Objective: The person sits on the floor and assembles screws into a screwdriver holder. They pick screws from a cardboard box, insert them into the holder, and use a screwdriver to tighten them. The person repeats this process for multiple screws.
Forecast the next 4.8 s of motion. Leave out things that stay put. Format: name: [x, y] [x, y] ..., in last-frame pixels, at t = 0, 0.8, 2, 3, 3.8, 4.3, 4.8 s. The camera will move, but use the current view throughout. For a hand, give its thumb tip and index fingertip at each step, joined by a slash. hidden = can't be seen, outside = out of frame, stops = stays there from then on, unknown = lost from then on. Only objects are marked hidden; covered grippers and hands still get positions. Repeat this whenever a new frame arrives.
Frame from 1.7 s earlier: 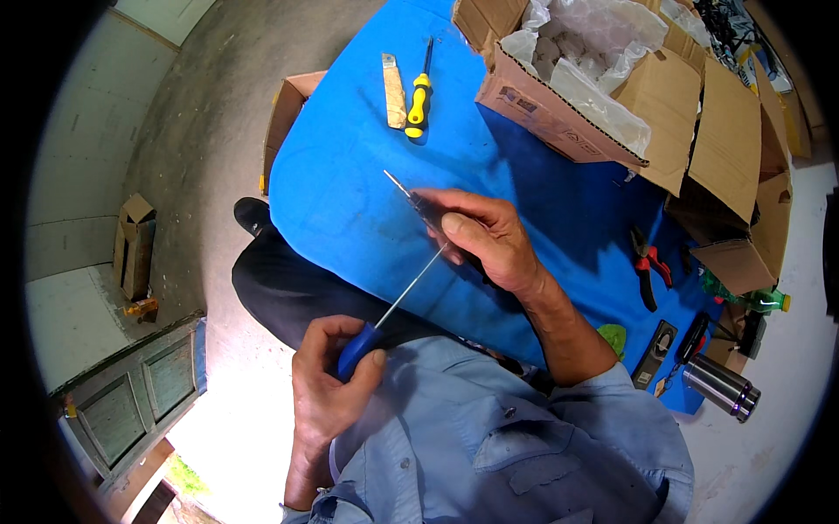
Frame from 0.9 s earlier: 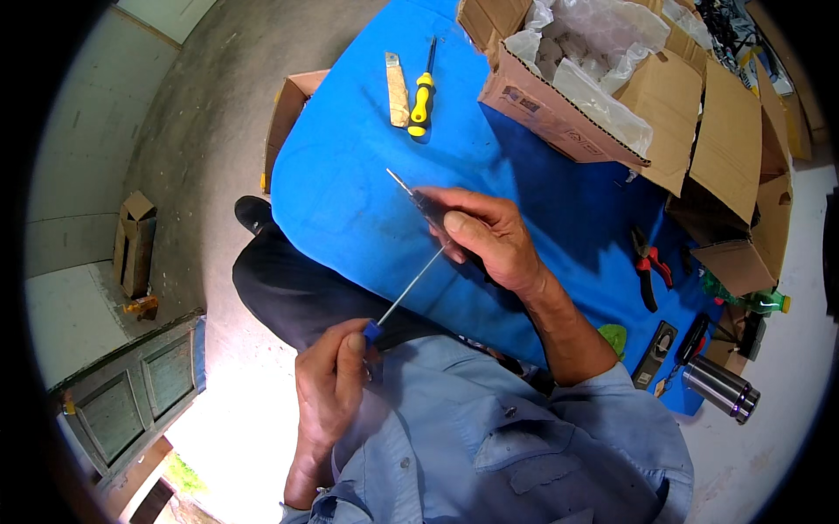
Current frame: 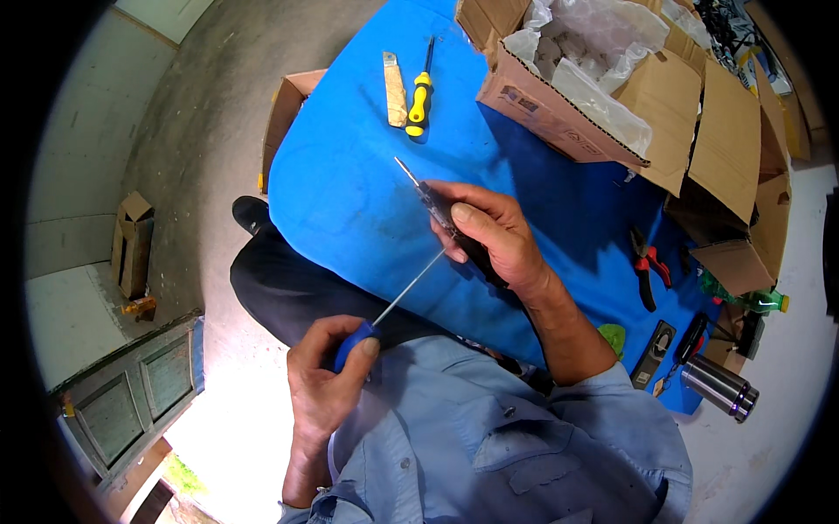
blue-handled screwdriver: [374, 325] [375, 322] [371, 325] [374, 325] [377, 324] [375, 326] [405, 256]
left hand: [374, 344]/[359, 327] [372, 343]/[360, 326] [368, 342]/[359, 326] [378, 341]/[358, 323] [354, 325]/[371, 329] [352, 327]/[369, 328] [424, 266]/[414, 253]

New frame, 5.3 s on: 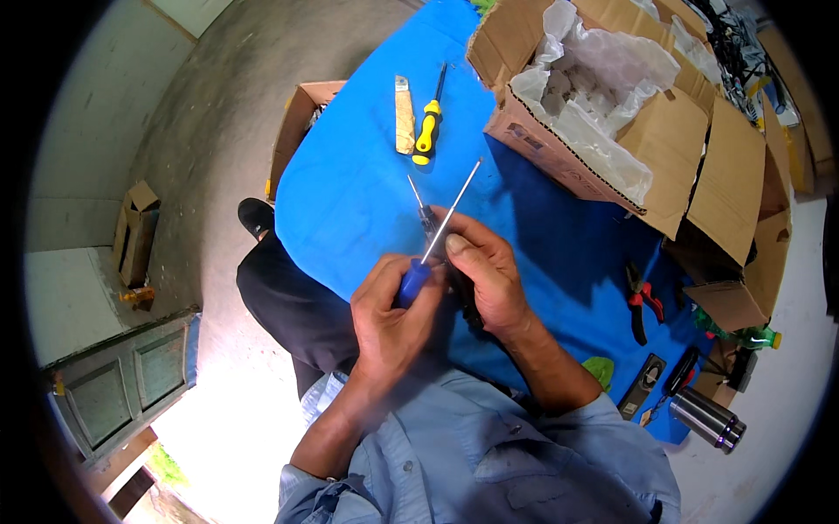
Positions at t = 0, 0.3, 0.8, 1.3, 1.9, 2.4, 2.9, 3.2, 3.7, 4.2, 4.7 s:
blue-handled screwdriver: [423, 261] [411, 260] [354, 163] [593, 30] [375, 117] [371, 318] [366, 333] [371, 331] [369, 330] [365, 329] [363, 328]
black and clear tester screwdriver: [443, 249] [436, 243] [444, 219] [426, 214] [458, 237] [467, 253] [462, 268] [462, 269] [460, 269] stops
left hand: [431, 272]/[429, 267] [427, 268]/[426, 275] [398, 183]/[393, 201] [599, 63]/[577, 62] [379, 135]/[376, 114] [371, 340]/[362, 311] [369, 355]/[358, 326] [374, 353]/[363, 324] [368, 352]/[361, 323] stops
right hand: [450, 242]/[426, 214] [447, 243]/[426, 211] [452, 232]/[438, 200] [437, 222]/[418, 203] [468, 216]/[442, 194] [478, 228]/[435, 215] [467, 240]/[427, 234] [469, 241]/[428, 236] [464, 241]/[424, 237] [459, 244]/[420, 230] [458, 244]/[421, 232]

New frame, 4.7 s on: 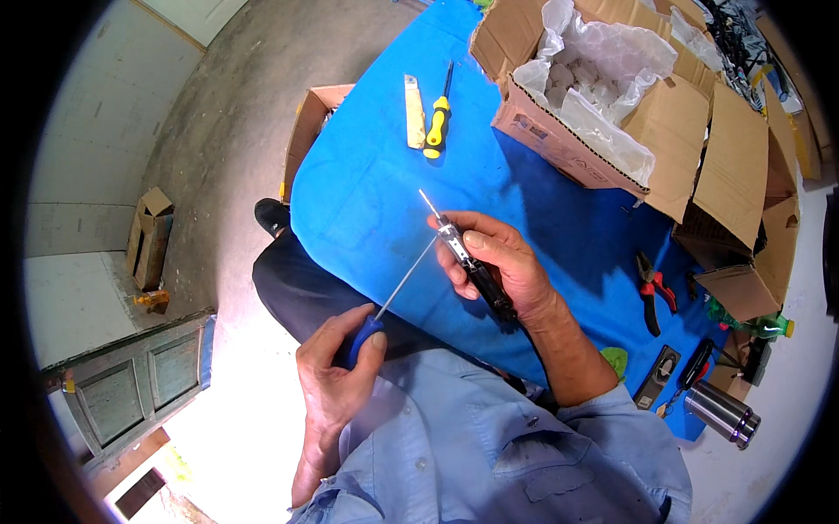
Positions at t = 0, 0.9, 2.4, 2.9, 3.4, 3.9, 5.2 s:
blue-handled screwdriver: [376, 318] [375, 320] [361, 322] [367, 314] [371, 309] [353, 321] [354, 326]
black and clear tester screwdriver: [467, 259] [465, 260] [444, 252] [438, 252] stops
left hand: [380, 339]/[370, 312] [377, 339]/[368, 312] [353, 338]/[349, 310] [357, 339]/[359, 315] [359, 341]/[368, 313] [345, 323]/[353, 313] [335, 317]/[352, 329]
right hand: [468, 233]/[432, 222] [467, 238]/[433, 224] [445, 256]/[423, 232] [441, 258]/[425, 233] [441, 259]/[426, 238] [438, 265]/[423, 243] [438, 269]/[422, 244]

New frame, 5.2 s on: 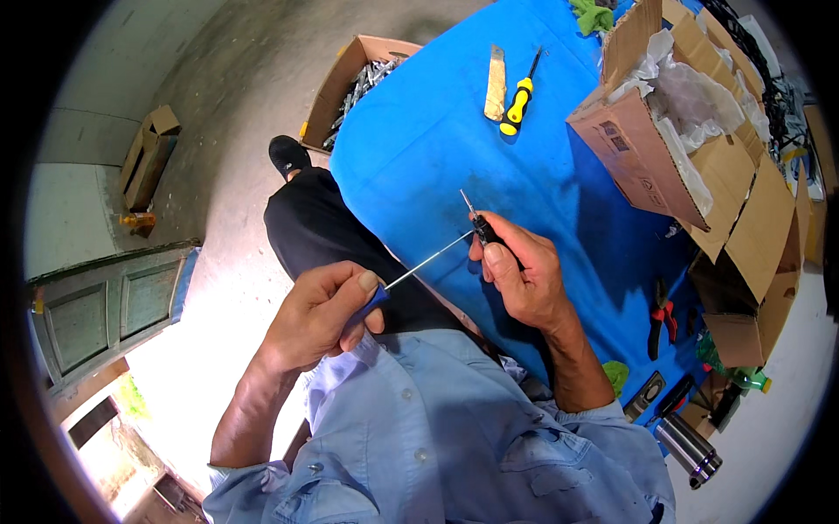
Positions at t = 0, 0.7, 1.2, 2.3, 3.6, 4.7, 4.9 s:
left hand: [368, 276]/[380, 293] [380, 310]/[376, 285] [385, 305]/[381, 278] [375, 308]/[375, 284] [380, 316]/[365, 278] [372, 310]/[375, 284] [370, 306]/[374, 289]

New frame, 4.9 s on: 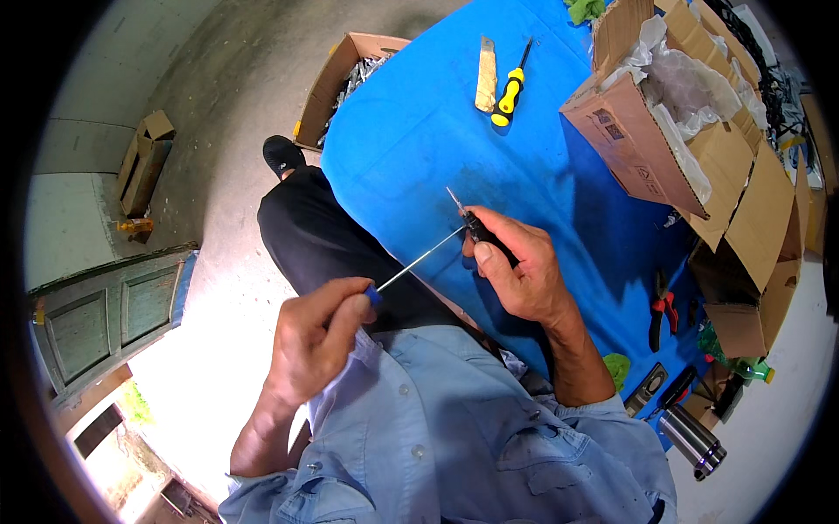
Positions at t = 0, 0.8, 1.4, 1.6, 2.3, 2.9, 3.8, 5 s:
blue-handled screwdriver: [376, 291] [373, 287] [367, 286] [363, 282] stops
black and clear tester screwdriver: [482, 233] [471, 232] [458, 234] stops
left hand: [363, 304]/[367, 287] [361, 310]/[355, 293] [363, 298]/[360, 278] [348, 275]/[358, 290] [349, 305]/[347, 280] [356, 302]/[358, 278] [352, 298]/[348, 271] [362, 282]/[360, 265]
right hand: [479, 250]/[468, 217] [467, 248]/[462, 210] [459, 244]/[447, 214] [457, 246]/[445, 214] [461, 243]/[449, 211] stops

